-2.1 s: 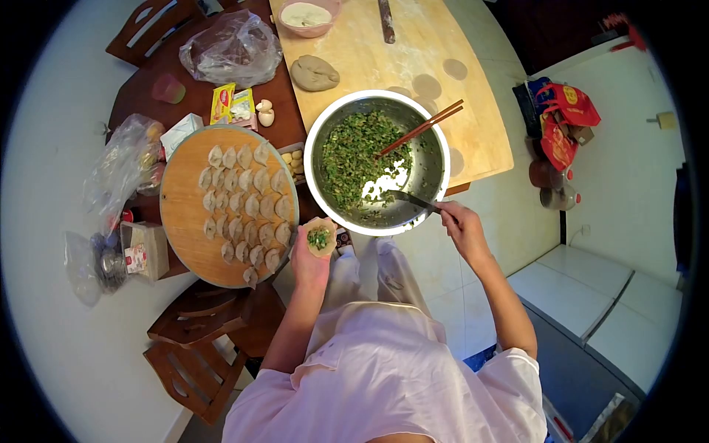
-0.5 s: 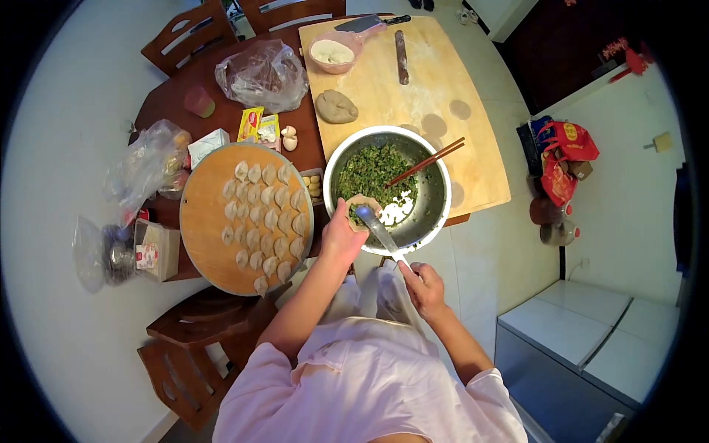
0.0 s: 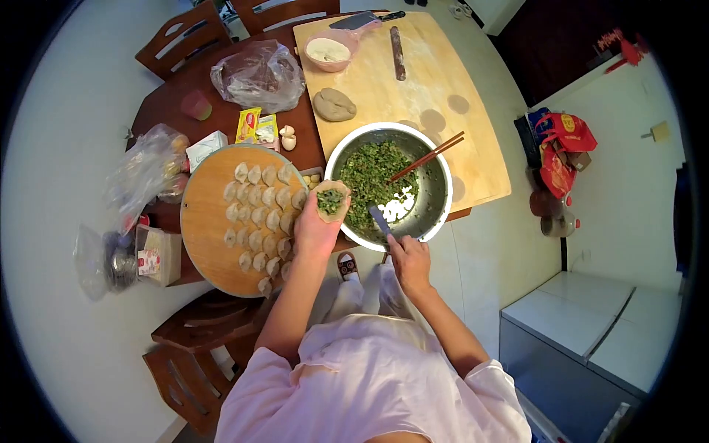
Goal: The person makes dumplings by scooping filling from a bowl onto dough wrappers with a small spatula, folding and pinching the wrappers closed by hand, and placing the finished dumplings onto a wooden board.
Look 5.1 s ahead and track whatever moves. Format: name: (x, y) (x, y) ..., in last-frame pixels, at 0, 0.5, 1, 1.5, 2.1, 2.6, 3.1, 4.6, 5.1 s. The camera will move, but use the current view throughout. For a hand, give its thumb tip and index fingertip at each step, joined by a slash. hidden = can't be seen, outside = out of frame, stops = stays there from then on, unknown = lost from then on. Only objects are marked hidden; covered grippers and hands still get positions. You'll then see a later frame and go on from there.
dumpling wrapper with green filling: (330, 200) (384, 229) (401, 226) (417, 237) (419, 245) (417, 242) (438, 269) (455, 290) (457, 291)
left hand: (324, 193)/(334, 185) (364, 213)/(389, 207) (380, 215)/(406, 209) (410, 240)/(424, 231) (426, 258)/(429, 217) (411, 258)/(414, 225) (420, 280)/(429, 250) (445, 317)/(465, 267) (455, 289)/(459, 272)
right hand: (396, 252)/(391, 237) (404, 255)/(398, 247) (401, 259)/(400, 254) (422, 250)/(431, 242) (431, 248)/(441, 239) (443, 268)/(438, 242) (432, 290)/(416, 234) (486, 279)/(444, 253) (460, 275)/(447, 235)

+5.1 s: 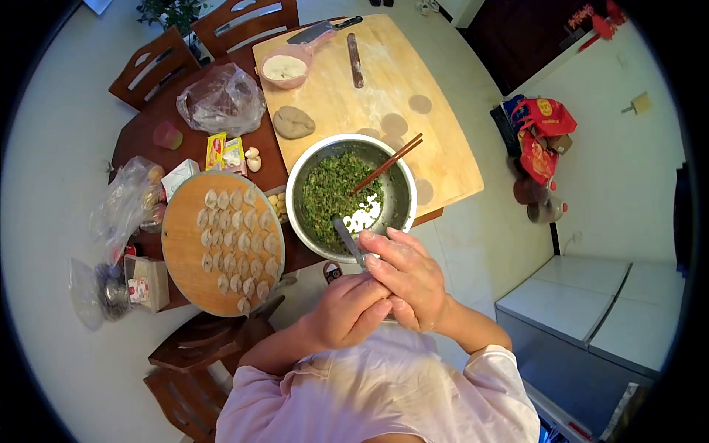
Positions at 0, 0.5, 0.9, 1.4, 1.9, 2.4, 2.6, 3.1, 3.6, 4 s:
dumpling wrapper with green filling: (389, 309) (388, 260) (365, 264) (337, 267) (308, 270) (242, 316) (232, 320) (223, 321) (218, 308) (227, 303)
left hand: (389, 307)/(394, 288) (380, 254)/(394, 247) (401, 229)/(404, 224) (402, 217)/(402, 222) (307, 282)/(293, 240) (231, 322)/(205, 292) (224, 329)/(197, 301) (209, 324)/(197, 295) (222, 307)/(222, 304) (227, 305)/(224, 303)
right hand: (391, 293)/(368, 255) (393, 246)/(366, 219) (401, 224)/(378, 209) (402, 212)/(377, 206) (314, 276)/(298, 248) (247, 317)/(237, 298) (237, 323)/(226, 306) (227, 328)/(215, 306) (275, 302)/(270, 289) (281, 301)/(274, 289)

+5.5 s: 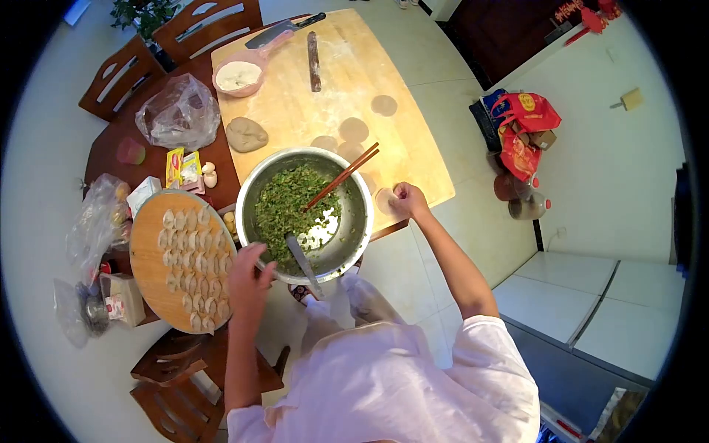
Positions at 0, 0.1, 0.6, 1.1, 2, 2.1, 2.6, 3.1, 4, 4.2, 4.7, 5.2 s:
small metal spatula: (304, 265) (304, 265) (304, 265) (300, 257) (302, 273) (301, 273) (318, 265) (333, 247) (307, 258) stops
round dumpling wrapper: (388, 200) (390, 196) (340, 246) (244, 283) (254, 279) (253, 278) (264, 254) (309, 235) (263, 258) (267, 283) (267, 316) (262, 329)
left hand: (273, 267)/(263, 248) (316, 250)/(310, 227) (343, 259)/(342, 239) (229, 282)/(229, 271) (236, 275)/(240, 267) (235, 273)/(239, 265) (241, 251)/(251, 240) (282, 227)/(299, 216) (236, 263)/(248, 245) (235, 280)/(255, 269) (251, 335)/(254, 308) (259, 351)/(244, 312)
right hand: (392, 201)/(396, 195) (394, 199)/(399, 194) (351, 239)/(347, 221) (320, 299)/(308, 282) (308, 289)/(311, 290) (309, 289)/(310, 290) (332, 282)/(321, 282) (354, 283)/(345, 268) (302, 299)/(294, 281) (280, 316)/(268, 309) (249, 330)/(250, 327) (250, 340)/(250, 336)

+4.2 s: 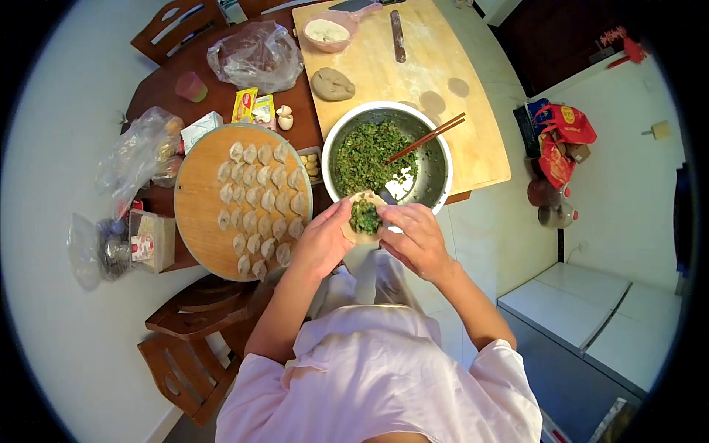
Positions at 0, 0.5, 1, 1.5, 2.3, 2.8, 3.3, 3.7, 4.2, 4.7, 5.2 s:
round dumpling wrapper: (363, 217) (367, 247) (367, 258) (388, 265) (390, 280) (403, 307) hidden hidden hidden (248, 298) (230, 286)
left hand: (345, 201)/(366, 194) (368, 255)/(375, 227) (383, 271)/(378, 221) (380, 281)/(386, 245) (392, 291)/(398, 261) (432, 336)/(434, 279) (412, 303)/(419, 283) (353, 295)/(369, 281) (283, 329)/(296, 328) (209, 289)/(234, 292) (206, 304)/(187, 264)
right hand: (390, 243)/(384, 232) (371, 247)/(380, 240) (378, 255)/(387, 246) (389, 305)/(364, 227) (397, 301)/(367, 253) (433, 303)/(396, 263) (417, 288)/(390, 248) (361, 299)/(335, 260) (280, 331)/(266, 309) (216, 313)/(206, 265) (220, 297)/(211, 273)

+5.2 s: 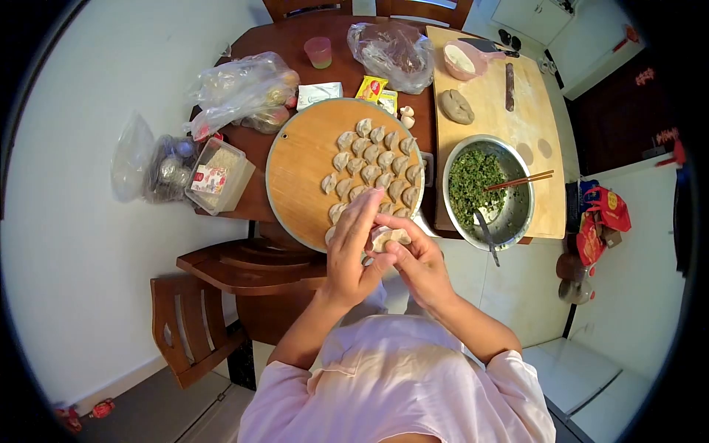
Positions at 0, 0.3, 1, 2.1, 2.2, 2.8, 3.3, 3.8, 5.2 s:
round dumpling wrapper: (389, 238) (387, 240) (373, 235) (315, 210) (310, 211) (322, 207) stops
round dumpling wrapper: hidden hidden hidden hidden hidden (534, 189) (541, 196) (551, 214) (436, 220)
left hand: (390, 243)/(378, 195) (381, 243)/(374, 200) (368, 242)/(367, 226) (322, 210)/(317, 206) (319, 210)/(311, 207) (487, 204)/(488, 198) (518, 205)/(521, 200) (549, 224)/(549, 197) (437, 213)/(439, 209)
right hand: (389, 244)/(375, 218) (386, 241)/(371, 218) (376, 245)/(365, 217) (465, 242)/(459, 230) (506, 231)/(501, 221) (520, 199)/(521, 179) (546, 198)/(551, 192) (550, 213)/(555, 212) (494, 248)/(492, 243)

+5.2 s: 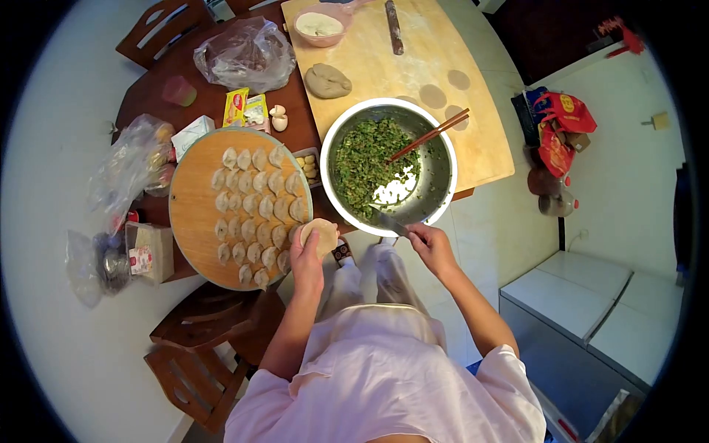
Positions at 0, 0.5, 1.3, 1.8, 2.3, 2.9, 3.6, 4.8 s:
small metal spatula: (391, 224) (410, 208) (423, 200) (418, 200) (392, 205) stops
round dumpling wrapper: (319, 236) (354, 191) (387, 176) (374, 183) (343, 205) (377, 246) (375, 269) (412, 293)
left hand: (316, 230)/(320, 221) (342, 181)/(350, 174) (365, 166)/(383, 160) (351, 171)/(372, 165) (319, 196)/(336, 187) (353, 235)/(376, 223) (370, 263)/(381, 243) (395, 303)/(407, 269)
right hand: (409, 234)/(406, 228) (437, 225)/(427, 221) (450, 245)/(451, 225) (443, 239)/(441, 221) (406, 235)/(405, 219) (394, 269)/(392, 263) (384, 288)/(387, 283) (406, 330)/(389, 259)

